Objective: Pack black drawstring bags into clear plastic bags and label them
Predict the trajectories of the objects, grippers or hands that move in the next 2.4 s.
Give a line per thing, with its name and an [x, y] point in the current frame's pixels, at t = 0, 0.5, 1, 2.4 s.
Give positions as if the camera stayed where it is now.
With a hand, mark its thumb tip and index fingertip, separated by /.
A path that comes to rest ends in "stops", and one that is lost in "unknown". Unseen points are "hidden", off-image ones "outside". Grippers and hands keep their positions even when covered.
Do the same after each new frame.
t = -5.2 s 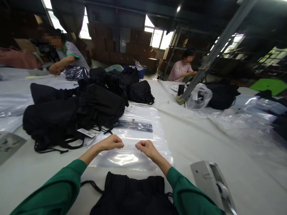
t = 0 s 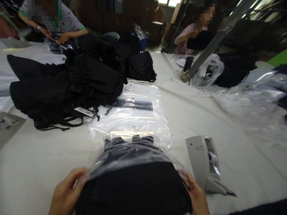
black drawstring bag: [134, 182] [134, 182] [134, 182] [125, 161]
clear plastic bag: [132, 149] [127, 156] [121, 164] [129, 163]

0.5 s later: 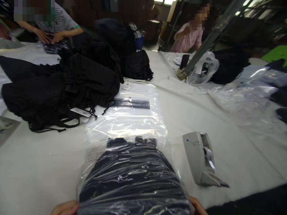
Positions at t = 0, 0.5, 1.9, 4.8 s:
black drawstring bag: [134, 182] [134, 182] [121, 159] [127, 157]
clear plastic bag: [125, 154] [119, 162] [126, 160] [129, 158]

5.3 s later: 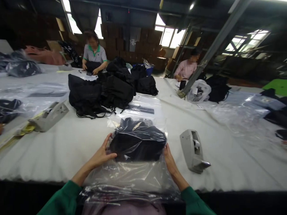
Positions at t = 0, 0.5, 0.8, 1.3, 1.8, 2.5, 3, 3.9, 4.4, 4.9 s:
black drawstring bag: [137, 141] [128, 133] stops
clear plastic bag: [135, 156] [126, 149] [126, 149] [125, 150] [126, 152] [127, 148] stops
left hand: [116, 154]/[110, 133] [97, 152]/[93, 136] [91, 184]/[82, 161] [73, 184]/[70, 177] [65, 192]/[67, 173] [109, 155]/[118, 149] [91, 165]/[93, 169] [80, 173]/[86, 162] [79, 175]/[93, 173] unknown

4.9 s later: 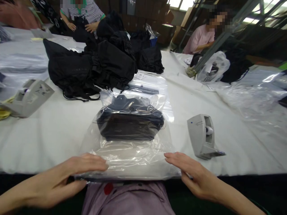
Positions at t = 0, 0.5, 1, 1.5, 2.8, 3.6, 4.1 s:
clear plastic bag: [129, 137] [129, 137] [129, 138] [131, 123] [133, 122] stops
right hand: [178, 170]/[162, 157] [149, 181]/[140, 156] [155, 150]/[153, 154] [168, 128]/[167, 130] [162, 142]/[169, 126] [162, 119]/[163, 114] [167, 122]/[167, 119]

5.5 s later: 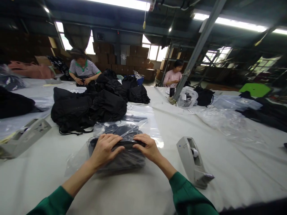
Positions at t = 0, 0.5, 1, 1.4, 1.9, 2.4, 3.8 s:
right hand: [133, 144]/[133, 139] [213, 156]/[208, 156] [155, 170]/[157, 158] [158, 158]/[153, 162] [177, 170]/[174, 166] [207, 170]/[204, 176] [198, 195]/[199, 198]

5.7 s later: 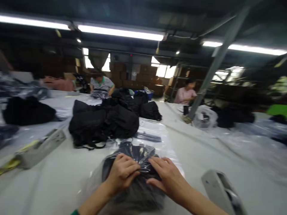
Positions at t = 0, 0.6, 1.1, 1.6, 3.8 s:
black drawstring bag: [134, 175] [138, 176] [134, 165] [133, 179] hidden
clear plastic bag: [132, 177] [136, 178] [134, 166] [131, 181] hidden
right hand: [150, 173]/[150, 162] [135, 174]/[135, 156] [131, 182]/[138, 172] [139, 181]/[140, 163] outside

